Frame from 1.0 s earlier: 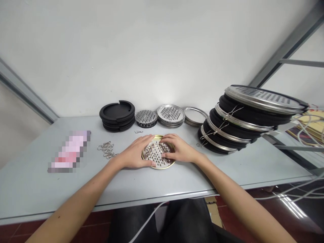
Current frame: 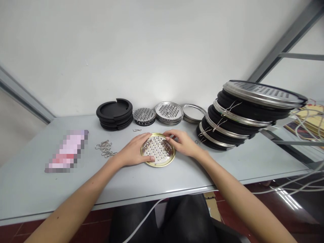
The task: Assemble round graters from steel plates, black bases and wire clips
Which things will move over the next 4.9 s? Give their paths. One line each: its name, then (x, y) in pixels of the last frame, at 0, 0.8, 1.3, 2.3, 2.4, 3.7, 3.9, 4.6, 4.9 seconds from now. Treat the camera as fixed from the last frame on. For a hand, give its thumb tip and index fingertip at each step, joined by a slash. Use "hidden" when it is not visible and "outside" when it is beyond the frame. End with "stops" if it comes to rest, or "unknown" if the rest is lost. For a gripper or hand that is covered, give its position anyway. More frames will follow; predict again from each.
right hand: (167, 138)/(163, 137) (167, 139)/(162, 137) (167, 136)/(162, 133) (160, 161)/(155, 138) (160, 161)/(154, 139) (161, 158)/(154, 145) stops

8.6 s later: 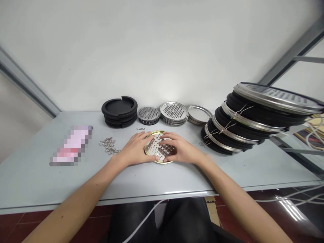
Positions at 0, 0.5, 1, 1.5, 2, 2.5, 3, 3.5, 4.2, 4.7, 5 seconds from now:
gold-rimmed perforated steel plate: (159, 147) (160, 147) (159, 147) (160, 147) (158, 144) (159, 142) (152, 146) (161, 153) stops
left hand: (159, 160)/(156, 135) (159, 160)/(157, 132) (159, 160)/(155, 133) (159, 159)/(155, 134) (154, 149)/(150, 134) (150, 150)/(151, 135) (153, 145)/(149, 133) (159, 157)/(156, 137) (159, 157)/(157, 139) (163, 166)/(159, 140) (163, 172)/(158, 139)
right hand: (164, 161)/(158, 146) (164, 162)/(158, 146) (164, 162)/(159, 145) (164, 162)/(158, 147) (168, 152)/(164, 142) (173, 151)/(169, 134) (165, 145)/(163, 139) (170, 140)/(163, 140) (164, 142)/(162, 138) stops

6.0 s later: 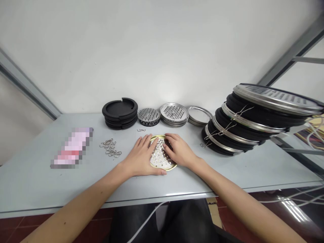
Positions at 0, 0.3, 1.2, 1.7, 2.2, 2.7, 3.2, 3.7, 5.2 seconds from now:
small wire clip: (141, 130) (141, 130) (141, 130) (141, 130) (142, 132) (140, 131) (144, 125) (157, 131) hidden
left hand: (165, 174)/(158, 138) (165, 174)/(158, 138) (165, 171)/(157, 137) (143, 135)/(144, 126) (141, 133)/(145, 129) (137, 133)/(140, 134) (142, 128)/(146, 126) (154, 131)/(156, 128) (163, 172)/(164, 134)
right hand: (164, 144)/(163, 138) (165, 144)/(164, 137) (166, 141)/(163, 137) (168, 138)/(167, 137) (177, 129)/(173, 132) (177, 128)/(174, 131) (173, 122)/(170, 124) (162, 135)/(157, 133) (166, 136)/(163, 136)

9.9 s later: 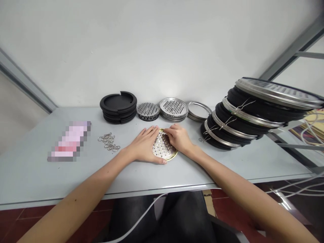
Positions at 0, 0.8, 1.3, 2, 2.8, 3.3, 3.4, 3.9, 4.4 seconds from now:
left hand: (166, 164)/(160, 128) (165, 164)/(161, 128) (162, 164)/(161, 128) (161, 165)/(163, 129) (160, 165)/(162, 130) (160, 165)/(163, 129) (161, 165)/(162, 129) (160, 163)/(161, 127) (158, 163)/(158, 126)

